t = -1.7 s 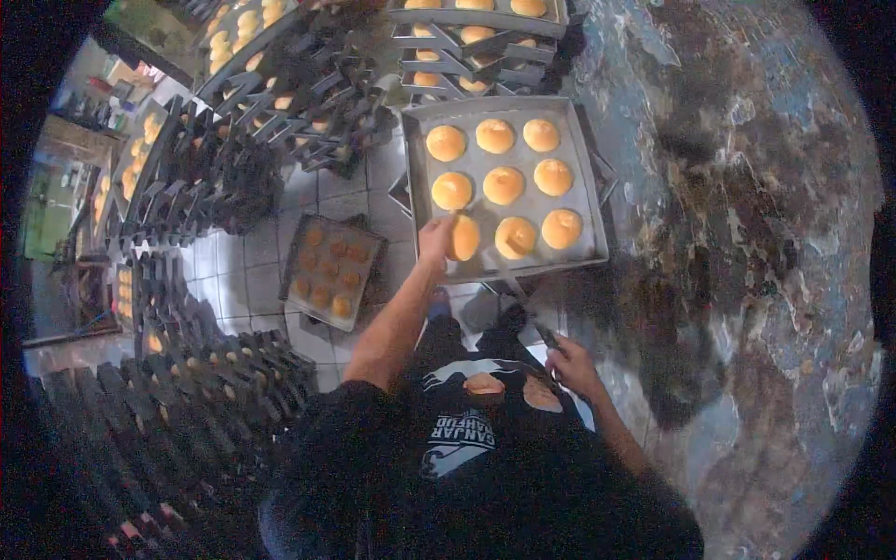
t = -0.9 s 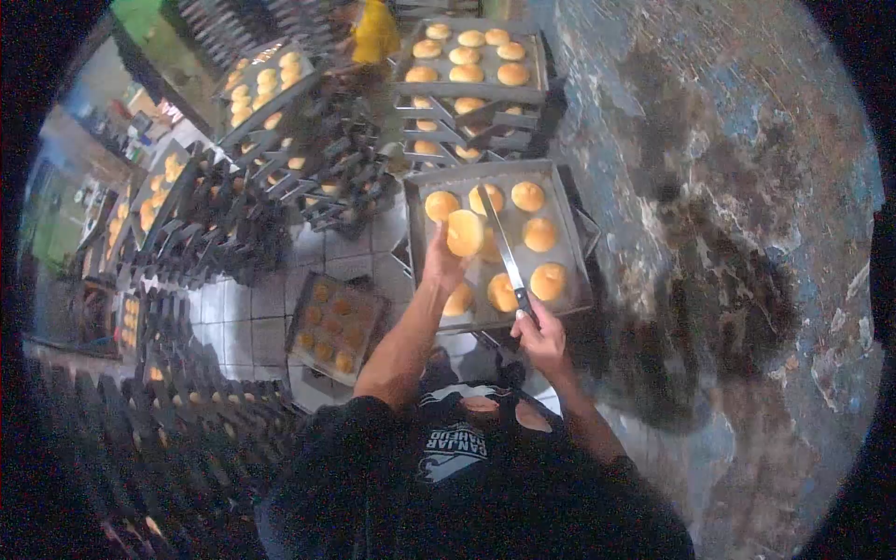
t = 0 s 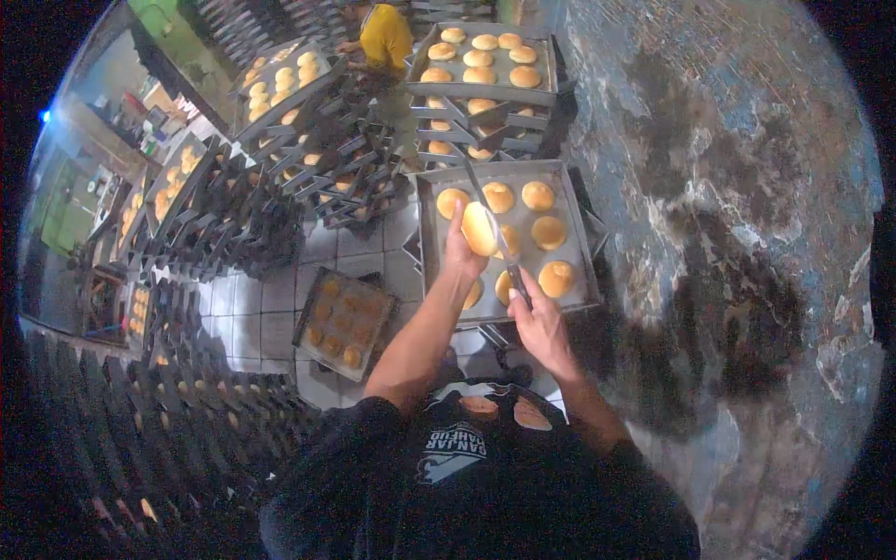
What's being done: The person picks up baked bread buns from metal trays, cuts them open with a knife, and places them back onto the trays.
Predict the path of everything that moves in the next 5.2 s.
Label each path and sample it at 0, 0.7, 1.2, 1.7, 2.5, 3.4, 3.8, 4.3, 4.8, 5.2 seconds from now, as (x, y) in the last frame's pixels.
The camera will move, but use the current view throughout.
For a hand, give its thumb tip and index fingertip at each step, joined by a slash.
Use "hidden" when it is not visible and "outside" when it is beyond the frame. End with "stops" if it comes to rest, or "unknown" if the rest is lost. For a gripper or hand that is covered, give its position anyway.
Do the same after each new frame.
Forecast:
long knife with black handle: (500, 241) (510, 264) (522, 280) (533, 303) (537, 275) (569, 242) (592, 252) (583, 261) (571, 260) (559, 264)
round golden bun: (479, 228) (494, 259) (502, 267) (492, 261) (451, 244) stops
round golden bun: (451, 203) (451, 203) (451, 203) (451, 203) (451, 203) (501, 207) (535, 218) (530, 213) (524, 209) (507, 213)
left hand: (456, 201)/(479, 203) (490, 226)/(497, 229) (500, 234)/(506, 241) (482, 229)/(493, 236) (449, 206)/(437, 211) (472, 183)/(498, 184) (509, 192)/(533, 194) (502, 191)/(527, 191) (502, 184)/(525, 187) (487, 184)/(508, 188)
right hand: (512, 297)/(519, 271) (519, 302)/(521, 278) (534, 314)/(535, 290) (555, 342)/(548, 315) (544, 301)/(544, 292) (576, 285)/(576, 268) (601, 312)/(604, 287) (594, 315)/(603, 288) (584, 316)/(591, 289) (570, 311)/(576, 285)

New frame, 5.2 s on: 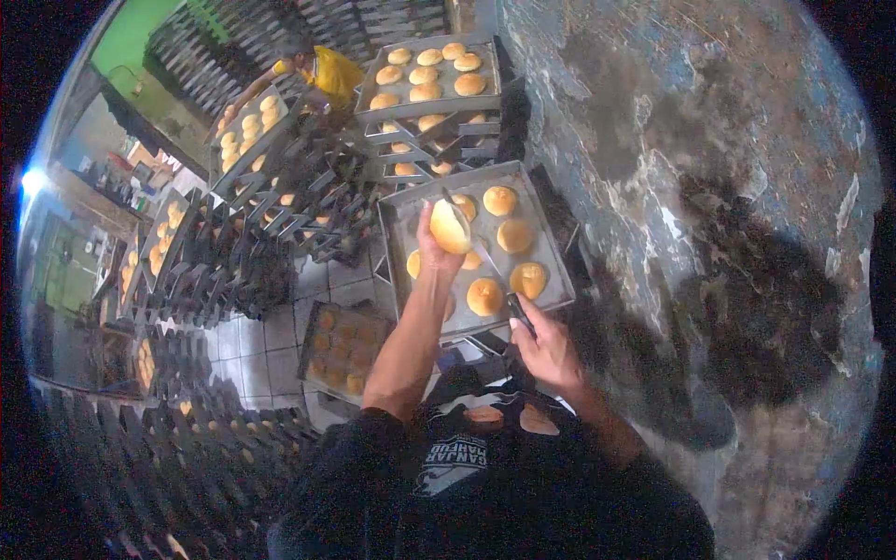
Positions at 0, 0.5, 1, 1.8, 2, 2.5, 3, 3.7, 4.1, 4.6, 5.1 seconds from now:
long knife with black handle: (496, 270) (470, 248) (457, 268) (436, 268) (432, 254) (424, 258) (504, 290) (500, 253) (465, 249) (461, 239) (464, 264)
round golden bun: (449, 227) (464, 258) (441, 261) (416, 250) (425, 249) (419, 244) (408, 228) stops
round golden bun: (472, 258) (472, 258) (472, 258) (472, 258) (472, 258) (472, 258) (472, 258) (450, 228) (428, 217) (434, 221) (433, 240)
left hand: (423, 202)/(444, 202) (447, 224)/(459, 228) (432, 229)/(437, 223) (403, 219)/(412, 221) (409, 221)/(417, 219) (395, 222)/(412, 225) (446, 218)/(434, 215) (426, 218)/(448, 213) (397, 203)/(419, 198) (412, 199)/(431, 197) (423, 217)/(432, 214)
right hand: (513, 317)/(518, 289) (491, 297)/(492, 269) (483, 309)/(481, 287) (452, 297)/(454, 286) (437, 282)/(441, 273) (438, 278)/(441, 267) (516, 339)/(515, 335) (517, 301)/(515, 285) (496, 309)/(495, 282) (486, 294)/(486, 268) (488, 315)/(483, 294)

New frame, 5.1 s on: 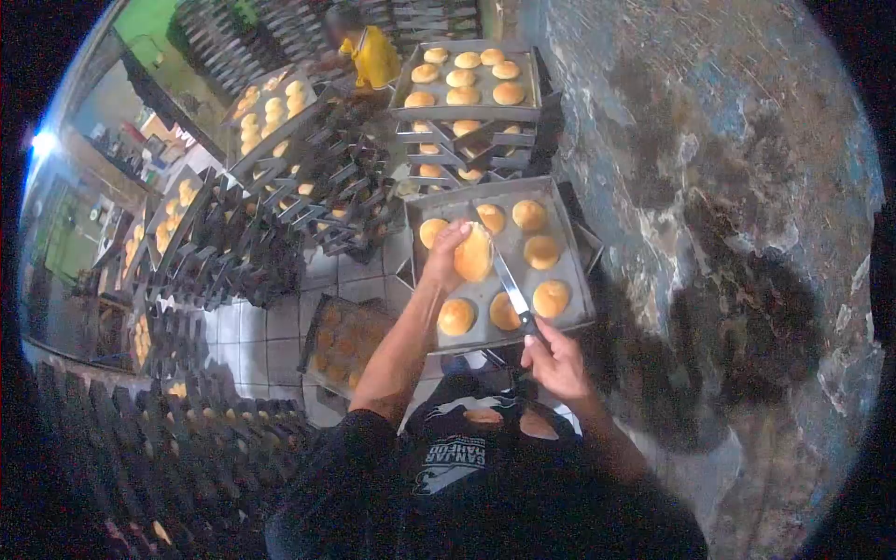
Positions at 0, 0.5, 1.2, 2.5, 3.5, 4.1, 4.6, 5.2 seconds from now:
long knife with black handle: (508, 283) (517, 287) (504, 301) (552, 289) (522, 294) (522, 289) (512, 310) (509, 313)
round golden bun: (473, 253) (495, 271) (479, 265) (491, 257) stops
round golden bun: (505, 311) (505, 311) (505, 311) (515, 301) (488, 265) (505, 292) (487, 277) (501, 280)
left hand: (468, 229)/(476, 227) (489, 244)/(496, 244) (481, 243)/(483, 227) (519, 297)/(512, 284) (475, 241)/(489, 236) (502, 268)/(503, 257) (480, 255)/(483, 242) (492, 263)/(500, 257)
right hand: (529, 336)/(524, 315) (530, 324)/(524, 305) (523, 337)/(520, 319) (566, 346)/(561, 333) (541, 347)/(539, 324) (529, 330)/(527, 312) (532, 353)/(529, 336) (516, 342)/(517, 328)

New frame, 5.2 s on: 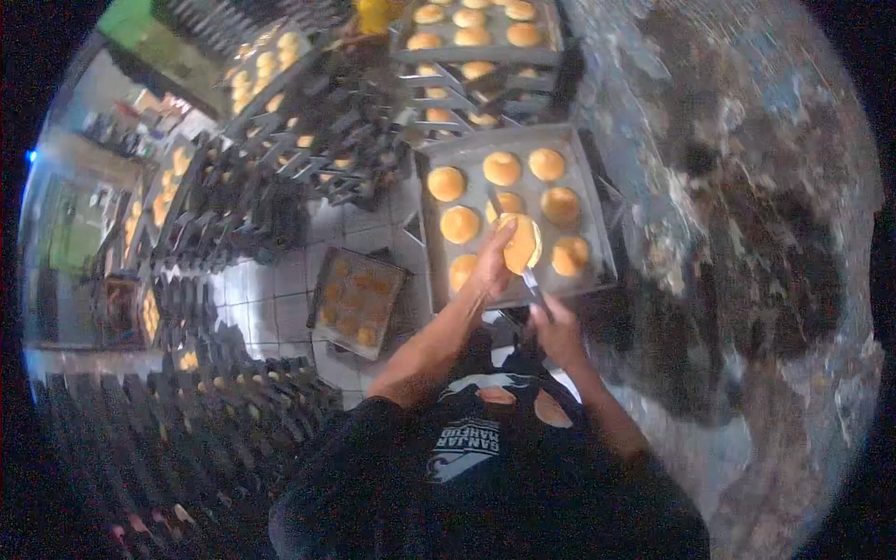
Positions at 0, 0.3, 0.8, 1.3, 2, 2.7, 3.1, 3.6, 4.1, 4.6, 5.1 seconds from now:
long knife with black handle: (528, 277) (533, 297) (594, 324) (623, 278) (595, 236) (585, 272) (586, 284) (586, 266) (579, 273) (591, 307) (606, 338)
round golden bun: (521, 244) (515, 242) (521, 267) stops
round golden bun: (570, 256) (570, 256) (573, 253) (579, 236) (551, 209) (541, 220) (551, 233) (570, 243) (569, 237) (576, 241) (576, 257)
left hand: (511, 222)/(519, 215) (504, 218)/(510, 217) (579, 251)/(562, 231) (581, 227)/(586, 220) (542, 181)/(559, 180) (547, 193)/(549, 179) (559, 208)/(558, 183) (581, 222)/(576, 200) (574, 212)/(570, 201) (583, 217)/(586, 218) (565, 203)/(549, 200)
right hand: (535, 311)/(536, 294) (556, 352)/(552, 339) (601, 378)/(598, 365) (620, 323)/(617, 311) (599, 304)/(599, 282) (590, 332)/(592, 307) (593, 331)/(588, 314) (585, 307)/(586, 291) (580, 303)/(581, 288) (603, 361)/(598, 360) (607, 388)/(605, 382)

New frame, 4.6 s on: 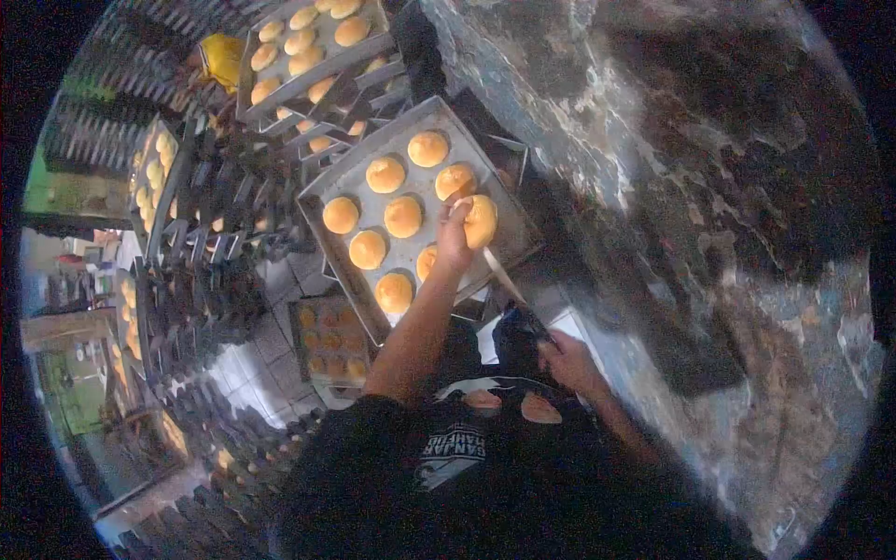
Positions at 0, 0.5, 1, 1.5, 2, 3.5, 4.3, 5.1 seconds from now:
long knife with black handle: (511, 290) (548, 308) (484, 217) (458, 235) (473, 236) (475, 254) (526, 286) (418, 218)
round golden bun: (455, 182) (462, 183) (418, 179) (394, 182) (433, 209) (458, 226) (469, 178) (469, 178)
round golden bun: (427, 148) (427, 148) (427, 148) (427, 148) (427, 148) (427, 148) (429, 148) (362, 179)
left hand: (466, 199)/(474, 195) (459, 180)/(443, 183) (377, 165)/(411, 150) (353, 168)/(382, 157) (403, 178)/(424, 173) (445, 202)/(441, 183) (420, 144)/(403, 148) (321, 173)/(350, 160)
right hand: (544, 343)/(541, 340) (565, 361)/(564, 353) (507, 266)/(503, 253) (492, 293)/(488, 267) (493, 284)/(483, 267) (482, 284)/(483, 269) (541, 331)/(537, 331) (461, 280)/(460, 243)

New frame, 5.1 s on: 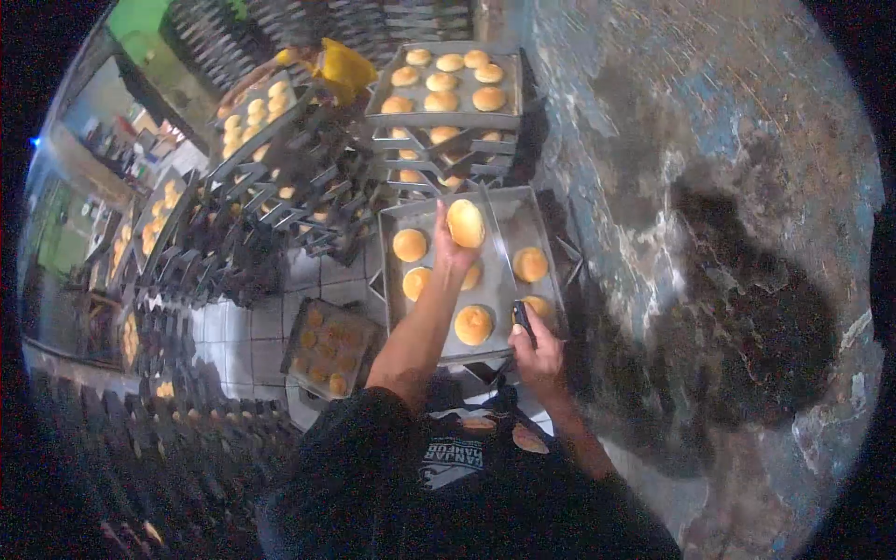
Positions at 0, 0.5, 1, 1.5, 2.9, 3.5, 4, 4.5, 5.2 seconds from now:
long knife with black handle: (507, 272) (494, 308) (496, 311) (501, 299) (505, 293) (497, 306) (511, 325) (521, 321) (473, 284)
round golden bun: (465, 224) (453, 236) (466, 253) (478, 261) (492, 273) (483, 268) (502, 248) (505, 238) (505, 238)
round golden bun: (462, 229) (462, 229) (462, 229) (462, 229) (462, 229) (462, 229) (462, 229) (474, 233) (437, 223)
left hand: (435, 202)/(462, 205) (431, 208)/(454, 213) (445, 221)/(467, 225) (462, 227)/(483, 234) (468, 233)/(498, 247) (461, 231)/(488, 240) (476, 211)/(500, 222) (479, 234)/(461, 225) (405, 207)/(433, 203)
right hand: (519, 330)/(527, 304) (510, 359)/(518, 333) (506, 361)/(516, 333) (504, 351)/(515, 324) (505, 337)/(512, 318) (504, 342)/(511, 328) (514, 358)/(517, 346) (524, 361)/(527, 349) (494, 346)/(497, 319)

